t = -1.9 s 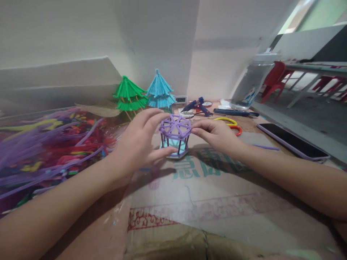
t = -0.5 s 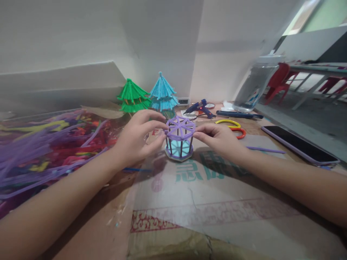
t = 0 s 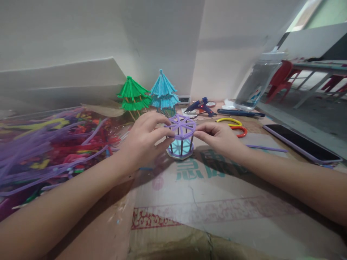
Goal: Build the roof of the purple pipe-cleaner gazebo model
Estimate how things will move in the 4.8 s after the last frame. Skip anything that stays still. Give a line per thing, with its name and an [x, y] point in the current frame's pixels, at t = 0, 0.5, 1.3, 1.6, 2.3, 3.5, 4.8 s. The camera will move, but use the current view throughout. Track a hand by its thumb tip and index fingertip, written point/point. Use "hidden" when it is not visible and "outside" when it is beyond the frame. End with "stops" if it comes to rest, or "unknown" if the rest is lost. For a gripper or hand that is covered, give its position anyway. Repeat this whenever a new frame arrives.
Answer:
purple pipe-cleaner gazebo model: [181, 137] [180, 137] [182, 128] [181, 127] [182, 127] [183, 129] [183, 130]
long purple pipe cleaner: [194, 133] [194, 132] [196, 124] [196, 124] [218, 125] stops
left hand: [171, 136]/[173, 136] [173, 139]/[174, 131] [164, 134]/[164, 138] [165, 132]/[162, 142] [171, 129]/[170, 127] [165, 123]/[164, 127] [163, 128]/[165, 130]
right hand: [191, 133]/[190, 136] [192, 132]/[191, 136] [198, 126]/[193, 126] [196, 127]/[191, 122] [194, 140]/[202, 148] [192, 134]/[192, 138] [193, 135]/[191, 139]

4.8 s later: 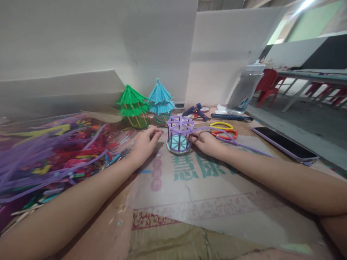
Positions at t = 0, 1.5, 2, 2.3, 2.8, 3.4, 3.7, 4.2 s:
blue hot glue gun: [195, 110] [195, 110] [195, 110] [195, 112] [223, 110] [222, 123] [223, 124] [226, 127]
long purple pipe cleaner: [213, 129] [206, 141] [213, 147] [213, 147] [211, 147] [216, 150] stops
left hand: [161, 132]/[162, 134] [174, 151]/[173, 134] [175, 152]/[175, 131] [175, 152]/[175, 133] [175, 153]/[174, 132] [172, 143]/[178, 133] [174, 144]/[180, 137] [174, 141]/[180, 137]
right hand: [189, 138]/[187, 142] [208, 162]/[217, 169] [201, 119]/[198, 110] [197, 118]/[197, 115] [212, 115]/[208, 113] [210, 127]/[206, 130] [211, 129]/[208, 132] [211, 130]/[210, 132]

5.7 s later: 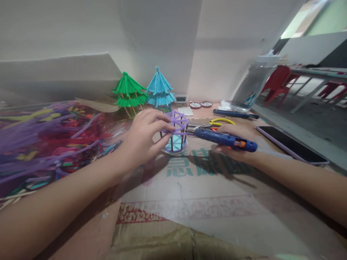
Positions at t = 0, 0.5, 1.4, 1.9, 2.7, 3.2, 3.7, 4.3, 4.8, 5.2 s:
blue hot glue gun: [223, 139] [220, 140] [220, 138] [221, 137] [223, 173] [221, 178] [262, 111] [203, 98] [196, 103] [197, 104]
long purple pipe cleaner: [189, 134] [187, 134] [187, 134] [187, 133] [201, 142] [201, 142] [201, 142] [201, 142] [213, 145] [209, 143]
left hand: [170, 133]/[173, 131] [170, 133]/[173, 131] [169, 133]/[173, 131] [169, 134]/[173, 131] [176, 137]/[183, 139] [180, 156]/[187, 163] [173, 179]/[180, 179] [168, 136]/[159, 104] [173, 149]/[167, 119] [173, 148]/[170, 125]
right hand: [213, 149]/[214, 140] [208, 147]/[216, 144] [207, 146]/[217, 144] [208, 144]/[217, 143] [209, 182]/[204, 162] [207, 181]/[205, 167] [236, 124]/[222, 127] [200, 104]/[202, 104] [195, 108]/[196, 109] [217, 105]/[217, 107]

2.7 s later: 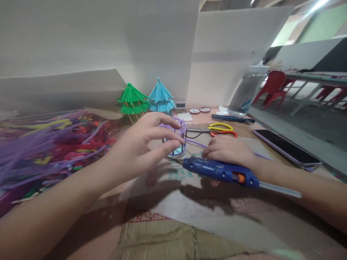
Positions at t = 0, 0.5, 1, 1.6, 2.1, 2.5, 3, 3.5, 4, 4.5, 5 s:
blue hot glue gun: [218, 172] [216, 177] [244, 119] [200, 105] [194, 109] stops
long purple pipe cleaner: [198, 144] [198, 144] [198, 144] [198, 144] [210, 148] [207, 147] [208, 147] [202, 145] [195, 140] [193, 139] [192, 136]
left hand: [176, 141]/[182, 143] [180, 158]/[187, 164] [174, 176]/[180, 176] [169, 141]/[161, 112] [174, 153]/[168, 125] [174, 152]/[171, 131] [174, 153]/[171, 132] [177, 152]/[165, 121] [178, 151]/[174, 126] [178, 152]/[176, 131] [179, 152]/[178, 133]
right hand: [207, 182]/[202, 164] [206, 181]/[203, 168] [227, 129]/[217, 132] [198, 110]/[200, 110] [194, 114]/[195, 115] [213, 111]/[213, 113] [193, 218]/[196, 217] [209, 178]/[218, 182] [194, 144]/[190, 142] [197, 138]/[194, 142] [198, 136]/[193, 137]

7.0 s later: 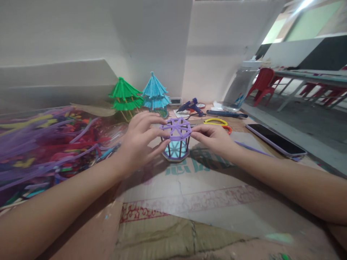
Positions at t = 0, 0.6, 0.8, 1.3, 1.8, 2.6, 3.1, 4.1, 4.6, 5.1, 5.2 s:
left hand: [166, 139]/[169, 136] [170, 142]/[176, 138] [171, 145]/[179, 141] [172, 143]/[176, 141] [171, 141]/[178, 141] [166, 138]/[171, 130] [168, 139]/[170, 137] [173, 140]/[178, 139] [155, 132]/[158, 132] [170, 143]/[167, 146] [169, 143]/[167, 146]
right hand: [189, 134]/[185, 136] [187, 138]/[184, 141] [186, 140]/[182, 143] [185, 143]/[182, 144] [186, 141]/[184, 144] [187, 139]/[186, 141] [187, 139]/[185, 140] [186, 141]/[185, 144] [190, 134]/[188, 135] stops

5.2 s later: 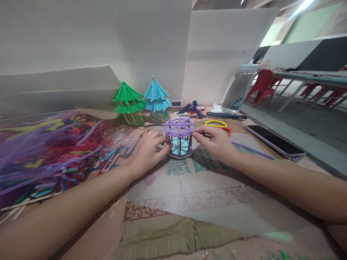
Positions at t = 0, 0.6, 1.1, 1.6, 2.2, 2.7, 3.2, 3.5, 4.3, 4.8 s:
purple pipe-cleaner gazebo model: [179, 138] [177, 137] [173, 133] [172, 134] [174, 138] stops
long purple pipe cleaner: [192, 133] [193, 129] [197, 146] [193, 151] [201, 154] stops
left hand: [170, 144]/[168, 147] [169, 144]/[168, 146] [162, 138]/[163, 138] [160, 132]/[164, 128] [168, 137]/[171, 133] [168, 129]/[167, 133] [157, 116]/[153, 128] [160, 128]/[169, 130] [157, 125]/[156, 136] [159, 130]/[160, 134]
right hand: [193, 134]/[189, 136] [193, 132]/[191, 126] [192, 132]/[188, 136] [184, 146]/[179, 139] [184, 145]/[187, 150] stops

